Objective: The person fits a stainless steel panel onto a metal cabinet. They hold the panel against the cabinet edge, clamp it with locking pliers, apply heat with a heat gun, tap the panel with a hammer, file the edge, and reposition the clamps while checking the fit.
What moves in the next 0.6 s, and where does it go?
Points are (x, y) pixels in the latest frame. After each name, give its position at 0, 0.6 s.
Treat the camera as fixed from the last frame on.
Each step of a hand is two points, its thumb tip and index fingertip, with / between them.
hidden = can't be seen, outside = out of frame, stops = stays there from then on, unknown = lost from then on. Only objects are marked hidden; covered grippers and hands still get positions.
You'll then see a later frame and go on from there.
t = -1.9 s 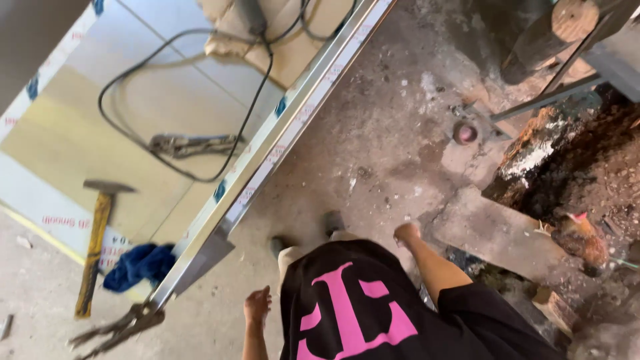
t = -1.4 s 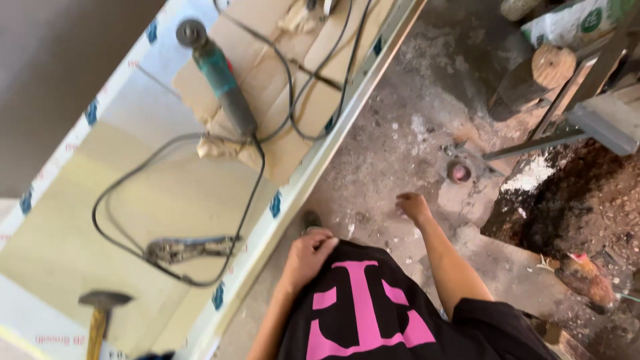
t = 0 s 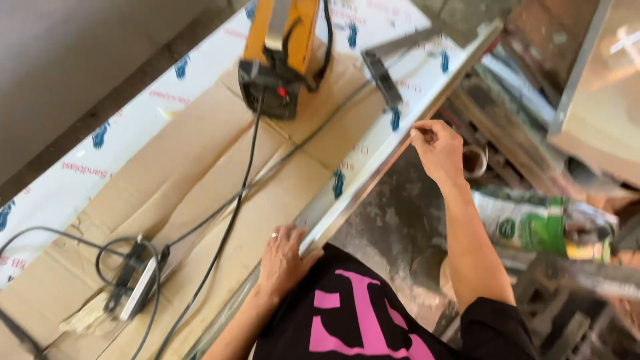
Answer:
left hand: (318, 248)/(304, 227) (326, 204)/(308, 212)
right hand: (415, 131)/(417, 125) outside

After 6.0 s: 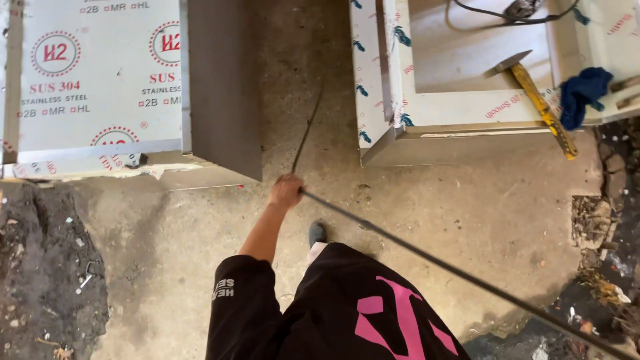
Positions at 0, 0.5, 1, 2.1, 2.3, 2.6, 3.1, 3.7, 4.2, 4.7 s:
black welding electrode holder with cable: hidden hidden outside outside outside outside (597, 71) (587, 73) (605, 96) (605, 96)
stainless steel strip with angled end: hidden hidden hidden hidden (554, 42) (609, 19) outside outside outside outside
left hand: (304, 188)/(300, 187) (313, 227)/(305, 228) (439, 169)/(434, 167) (540, 75)/(537, 77) (540, 73)/(534, 73) (609, 23)/(612, 19) outside outside outside outside

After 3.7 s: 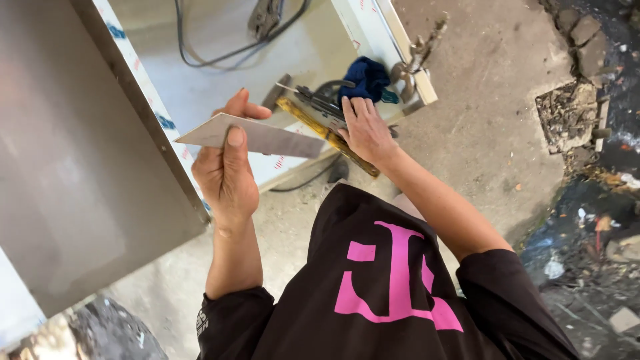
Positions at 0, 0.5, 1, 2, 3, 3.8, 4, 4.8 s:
black welding electrode holder with cable: (326, 106) (352, 124) stops
stainless steel strip with angled end: (255, 137) (389, 132) (468, 114) (405, 92) (404, 93) (407, 95) (409, 96) (418, 101)
left hand: (237, 135)/(239, 101) (384, 112)/(392, 96) (490, 102)/(498, 87) (367, 192)/(365, 188) (387, 177)/(379, 175) (393, 115)/(391, 112) (397, 119)/(394, 114) (426, 108)/(441, 83)
right hand: (339, 135)/(344, 101) (431, 176)/(413, 164) (467, 173)/(456, 167) (398, 113)/(404, 106) (397, 113)/(399, 109) (400, 112)/(416, 107) (401, 116)/(408, 109) (407, 113)/(405, 108)

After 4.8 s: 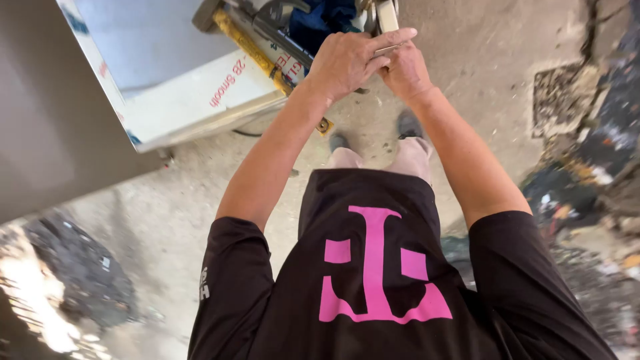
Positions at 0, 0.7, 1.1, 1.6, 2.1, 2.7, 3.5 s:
black welding electrode holder with cable: (282, 38) (282, 38) (282, 38) (282, 38) (313, 95) (355, 203) (426, 65)
stainless steel strip with angled end: (388, 48) (383, 54) (384, 47) (390, 57) (397, 66) (399, 66) (377, 58)
left hand: (391, 57)/(412, 26) (388, 66)/(399, 50) (388, 60)/(408, 32) (390, 59)/(410, 33) (397, 54)/(418, 38) (398, 55)/(414, 39) (393, 61)/(410, 45)
right hand: (378, 64)/(376, 56) (378, 120)/(381, 115) (314, 112)/(323, 100) (312, 57)/(322, 50) (310, 112)/(326, 91) (351, 212)/(364, 202) (385, 77)/(403, 61)

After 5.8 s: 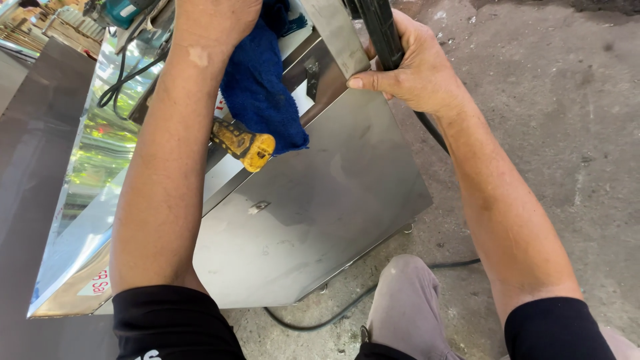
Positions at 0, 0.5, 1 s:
black welding electrode holder with cable: (380, 28) (384, 43) (388, 44)
stainless steel strip with angled end: (333, 32) (347, 49) (350, 47)
yellow-handled hammer: (226, 134) (175, 126) (129, 138)

